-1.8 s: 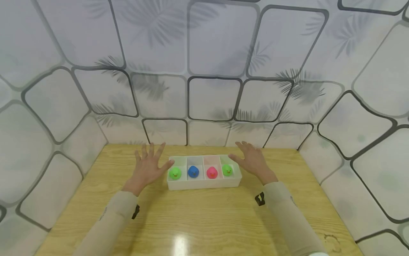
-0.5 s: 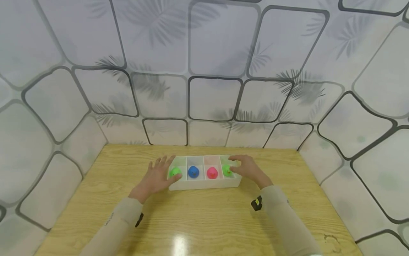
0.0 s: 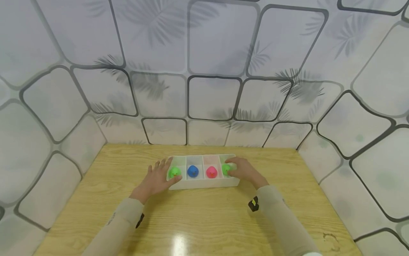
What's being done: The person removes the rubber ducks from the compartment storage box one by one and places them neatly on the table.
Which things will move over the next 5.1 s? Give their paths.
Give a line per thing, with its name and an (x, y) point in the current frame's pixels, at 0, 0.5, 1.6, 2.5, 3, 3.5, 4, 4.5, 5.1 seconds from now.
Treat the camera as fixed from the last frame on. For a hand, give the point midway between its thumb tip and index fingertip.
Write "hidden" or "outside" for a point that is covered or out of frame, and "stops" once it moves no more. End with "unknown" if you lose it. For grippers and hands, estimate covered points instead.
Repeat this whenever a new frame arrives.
green rubber duck: (226, 169) (226, 169) (226, 169) (227, 166) (229, 162) (235, 159) (243, 158) (247, 161) (246, 165)
right hand: (226, 168) (226, 168) (225, 170) (226, 165) (229, 162) (235, 159) (244, 158) (249, 160) (248, 164)

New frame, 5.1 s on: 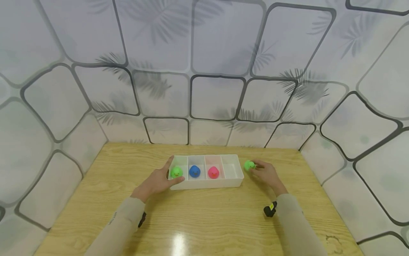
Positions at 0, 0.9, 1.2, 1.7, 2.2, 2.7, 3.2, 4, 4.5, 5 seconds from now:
right hand: (250, 165) (250, 167) (249, 167) (248, 163) (239, 157) (227, 160) (220, 165) (216, 170) (214, 171) (213, 173)

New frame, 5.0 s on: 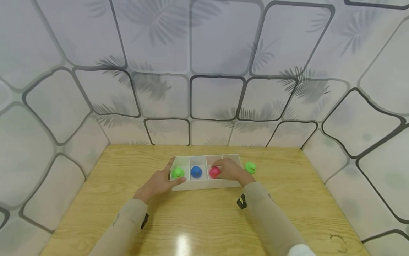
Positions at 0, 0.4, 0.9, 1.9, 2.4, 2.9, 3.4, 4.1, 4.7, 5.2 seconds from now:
pink rubber duck: (215, 172) (215, 172) (215, 172) (224, 160) (233, 156) (244, 154) (252, 154) (259, 160) (262, 165) (261, 165)
right hand: (214, 173) (214, 174) (213, 173) (221, 161) (230, 157) (243, 154) (252, 154) (260, 159) (262, 165) (262, 165)

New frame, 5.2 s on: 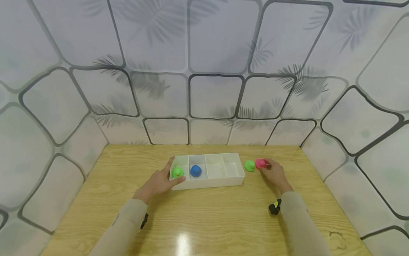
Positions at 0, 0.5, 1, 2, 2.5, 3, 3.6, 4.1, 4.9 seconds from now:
right hand: (261, 164) (259, 156) (245, 154) (216, 158) (207, 163) (202, 167) (197, 171) stops

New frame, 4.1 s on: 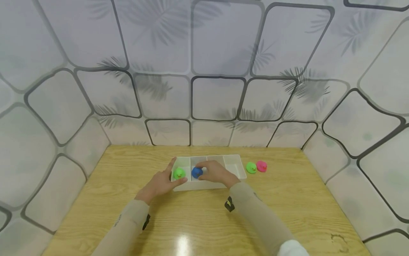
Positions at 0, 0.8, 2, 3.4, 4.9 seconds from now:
blue rubber duck: (197, 172) (197, 173) (199, 168) (218, 161) (251, 157)
right hand: (196, 173) (196, 173) (197, 168) (216, 161) (250, 156)

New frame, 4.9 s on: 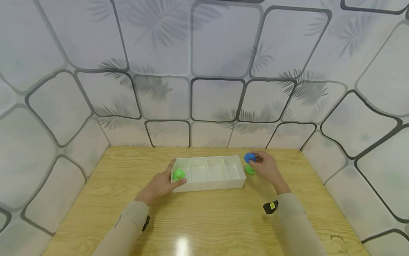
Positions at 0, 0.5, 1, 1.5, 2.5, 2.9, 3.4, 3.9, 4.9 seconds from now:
blue rubber duck: (251, 158) (263, 158) (268, 159) (272, 162) stops
right hand: (249, 157) (263, 156) (269, 159) (272, 161) (271, 165) (271, 165) (272, 162) (264, 153) (223, 156)

